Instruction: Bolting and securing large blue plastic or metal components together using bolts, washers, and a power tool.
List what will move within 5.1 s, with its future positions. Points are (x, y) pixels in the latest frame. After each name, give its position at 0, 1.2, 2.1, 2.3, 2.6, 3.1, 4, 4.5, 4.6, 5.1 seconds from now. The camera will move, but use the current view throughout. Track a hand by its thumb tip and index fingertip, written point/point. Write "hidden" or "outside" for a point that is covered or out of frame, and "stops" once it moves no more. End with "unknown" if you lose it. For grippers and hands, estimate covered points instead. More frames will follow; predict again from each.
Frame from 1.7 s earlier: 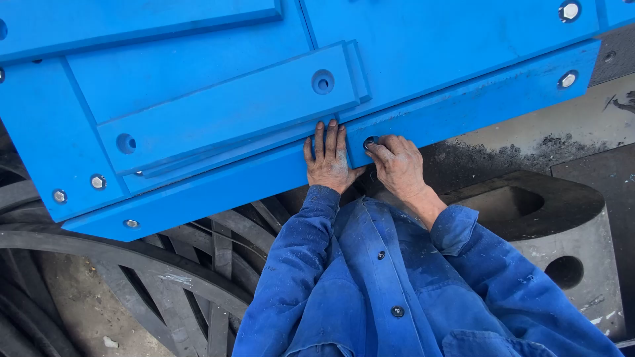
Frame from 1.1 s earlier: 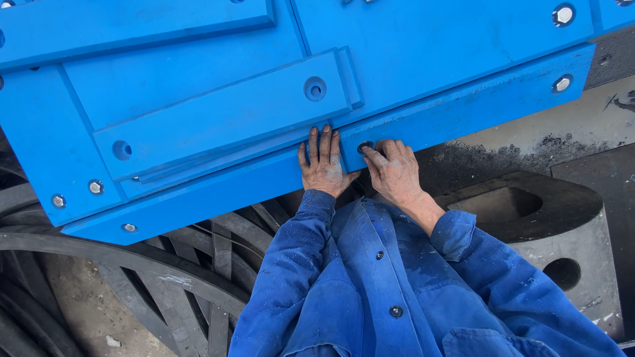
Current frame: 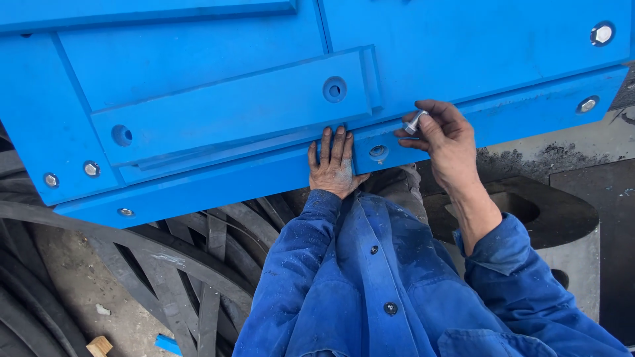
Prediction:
steel hex bolt: (414, 123) (376, 156) (385, 160) (385, 159) (384, 160) (386, 157) (386, 157) (376, 158) stops
right hand: (423, 116)/(419, 105) (376, 166)/(375, 155) (390, 172)/(387, 159) (390, 170)/(388, 160) (381, 170)/(387, 158) (389, 171)/(385, 157) (384, 168)/(390, 162) (376, 167)/(381, 157) (371, 165)/(381, 159) (371, 164)/(381, 157)

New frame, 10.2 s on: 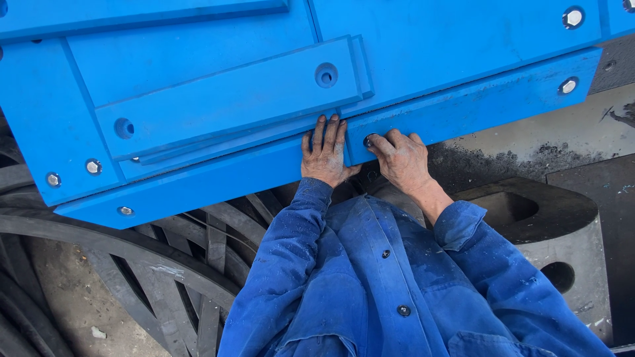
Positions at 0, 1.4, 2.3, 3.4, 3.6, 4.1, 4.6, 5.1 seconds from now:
blue strip with two holes: (226, 100) (226, 100) (226, 100) (234, 104) (261, 90) (386, 75) (419, 85) (594, 53)
left hand: (361, 165)/(344, 123) (345, 182)/(306, 154) (372, 169)/(339, 130) (348, 117)/(306, 43) (388, 104)/(349, 22) (478, 97)/(485, 8) (477, 105)/(500, 19) outside
right hand: (370, 149)/(371, 138) (371, 149)/(373, 139) (387, 142)/(394, 128) outside outside outside outside outside

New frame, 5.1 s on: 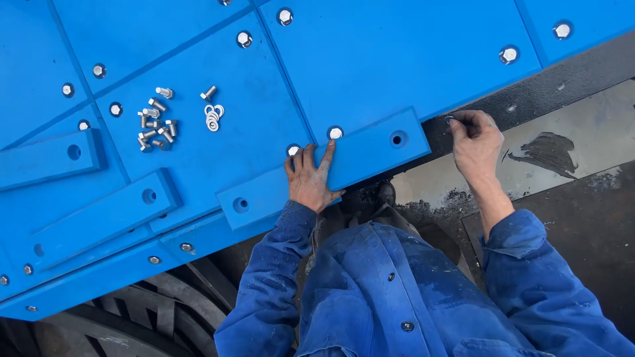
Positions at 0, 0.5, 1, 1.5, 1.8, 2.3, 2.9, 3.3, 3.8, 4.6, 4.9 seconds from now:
blue strip with two holes: (322, 172) (320, 172) (318, 171) (312, 167) (305, 163) (303, 165) (304, 170) (315, 168) stops
steel hex bolt: (208, 92) (208, 92) (208, 92) (208, 92) (208, 92) (205, 95) hidden hidden hidden (455, 58) (455, 58)
steel hex bolt: (172, 127) (172, 127) (172, 127) (172, 127) (172, 127) (172, 127) (174, 135) (235, 107) (427, 46) (433, 47) (433, 47)
flat steel washer: (449, 119) (430, 103) (412, 88) (412, 88) (412, 88) (412, 88) (412, 88) (412, 88) (412, 88) (430, 100) (410, 139)
flat steel washer: hidden hidden hidden (250, 115) (349, 75) stops
flat steel washer: hidden hidden (213, 127) (241, 119) (248, 121) stops
left hand: (344, 196)/(332, 142) (329, 200)/(304, 148) (325, 200)/(309, 160) (322, 193)/(306, 153) (322, 192)/(299, 145) (322, 195)/(304, 153) (322, 201)/(310, 161) (322, 193)/(304, 147) (329, 193)/(307, 143) (336, 197)/(309, 141) (336, 196)/(310, 142)
right hand: (454, 121)/(456, 117) (375, 90)/(382, 75) (205, 136)/(197, 124) (236, 115)/(236, 109) (323, 74)/(326, 70) (192, 99)/(179, 89) (177, 135)/(162, 128) (232, 113)/(234, 98) (425, 52)/(435, 33) (436, 98)/(438, 94) (419, 137)/(417, 134)

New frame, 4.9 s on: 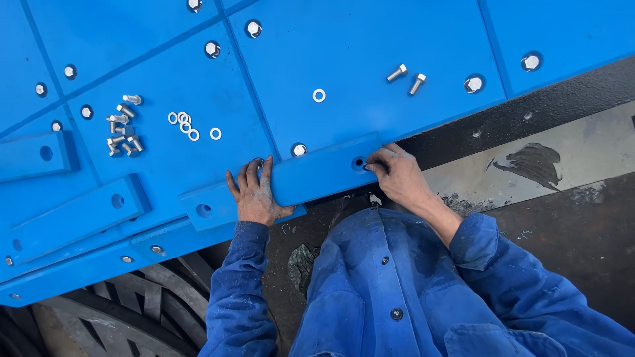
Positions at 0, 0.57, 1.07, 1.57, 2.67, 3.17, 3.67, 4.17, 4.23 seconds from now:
blue strip with two holes: (283, 183) (278, 183) (279, 183) (367, 172) (397, 157) (395, 157) stops
steel hex bolt: (418, 83) (418, 83) (424, 114) (494, 156) (491, 135) (486, 135) stops
left hand: (296, 212)/(270, 159) (293, 209)/(269, 158) (296, 209)/(280, 158) (382, 192)/(367, 152) (405, 180)/(405, 140) (405, 180)/(400, 142) (406, 180)/(401, 141) stops
right hand: (371, 166)/(370, 162) (382, 120)/(389, 107) (411, 119)/(419, 108) (502, 162)/(506, 149) (494, 143)/(500, 132) (490, 142)/(493, 132) (485, 140)/(498, 135) stops

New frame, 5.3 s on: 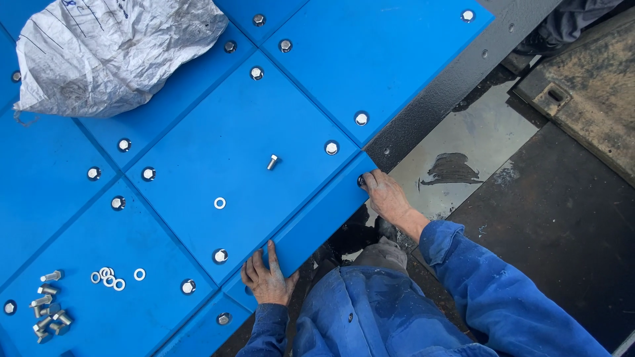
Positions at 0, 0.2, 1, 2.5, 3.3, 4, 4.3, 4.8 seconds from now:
left hand: (299, 272)/(270, 243) (299, 268)/(271, 244) (301, 270)/(272, 242) (302, 268)/(273, 240) (277, 291)/(239, 271) (267, 303)/(229, 283) (266, 306)/(227, 285) (266, 311)/(226, 286)

